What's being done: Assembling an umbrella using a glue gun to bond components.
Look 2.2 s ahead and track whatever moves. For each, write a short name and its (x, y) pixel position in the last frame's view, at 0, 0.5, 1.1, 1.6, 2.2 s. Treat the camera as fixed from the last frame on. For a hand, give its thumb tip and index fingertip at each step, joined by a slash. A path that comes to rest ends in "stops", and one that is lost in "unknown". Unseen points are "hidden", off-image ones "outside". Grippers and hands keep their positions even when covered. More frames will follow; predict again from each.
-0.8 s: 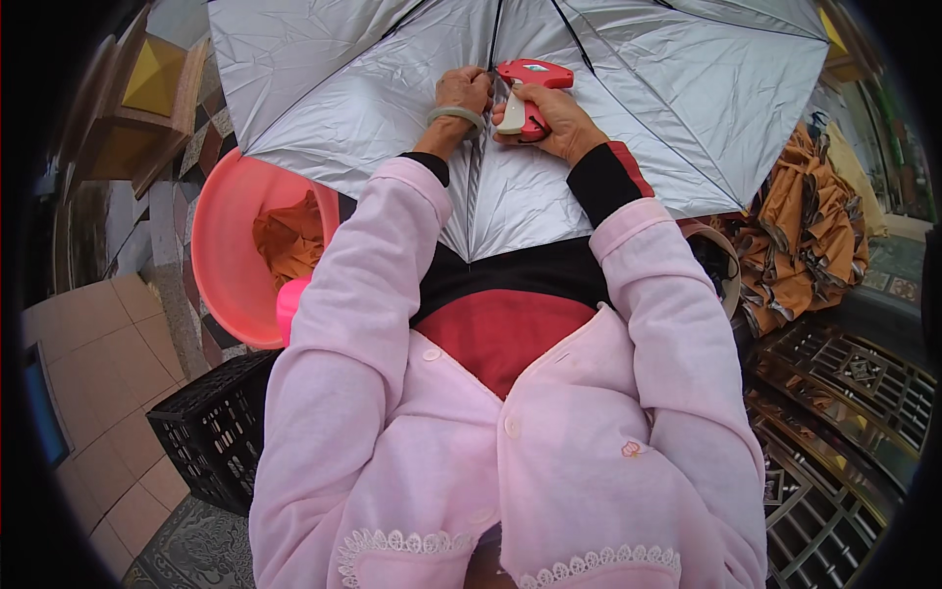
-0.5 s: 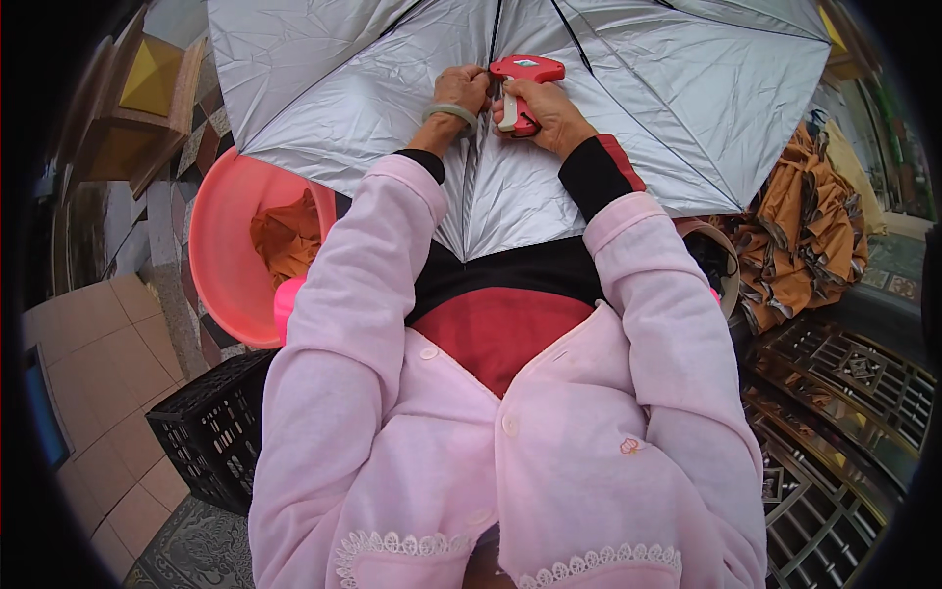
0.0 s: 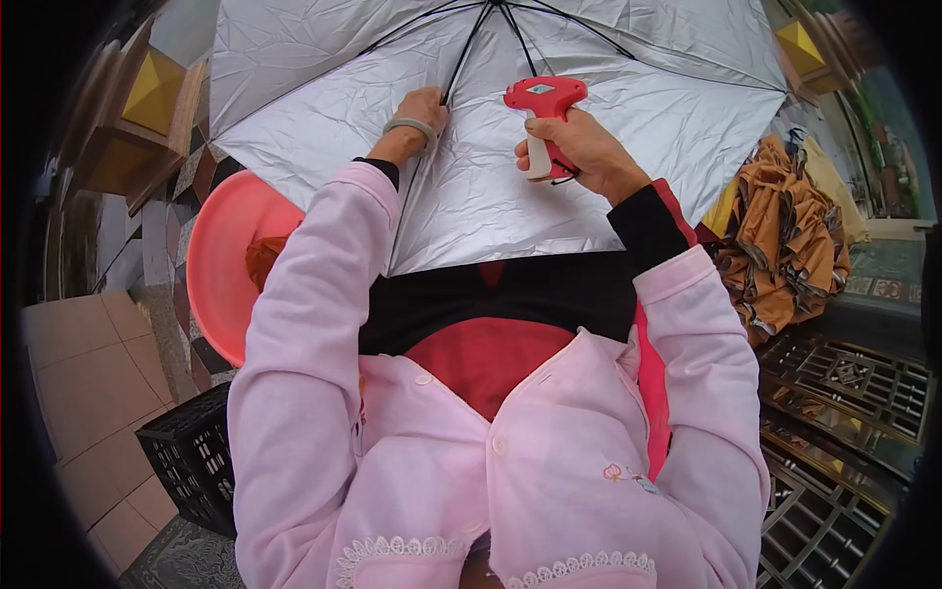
red glue gun with white trigger: (546, 115) (562, 137) (512, 127) stops
left hand: (435, 102)/(435, 103) (451, 112)/(438, 110) (473, 115)/(469, 119) (473, 115)/(473, 119) (463, 113)/(457, 112)
right hand: (531, 123)/(527, 125) (549, 140)/(547, 141) (495, 128)/(494, 128) (506, 125)/(494, 129) (501, 131)/(496, 135)

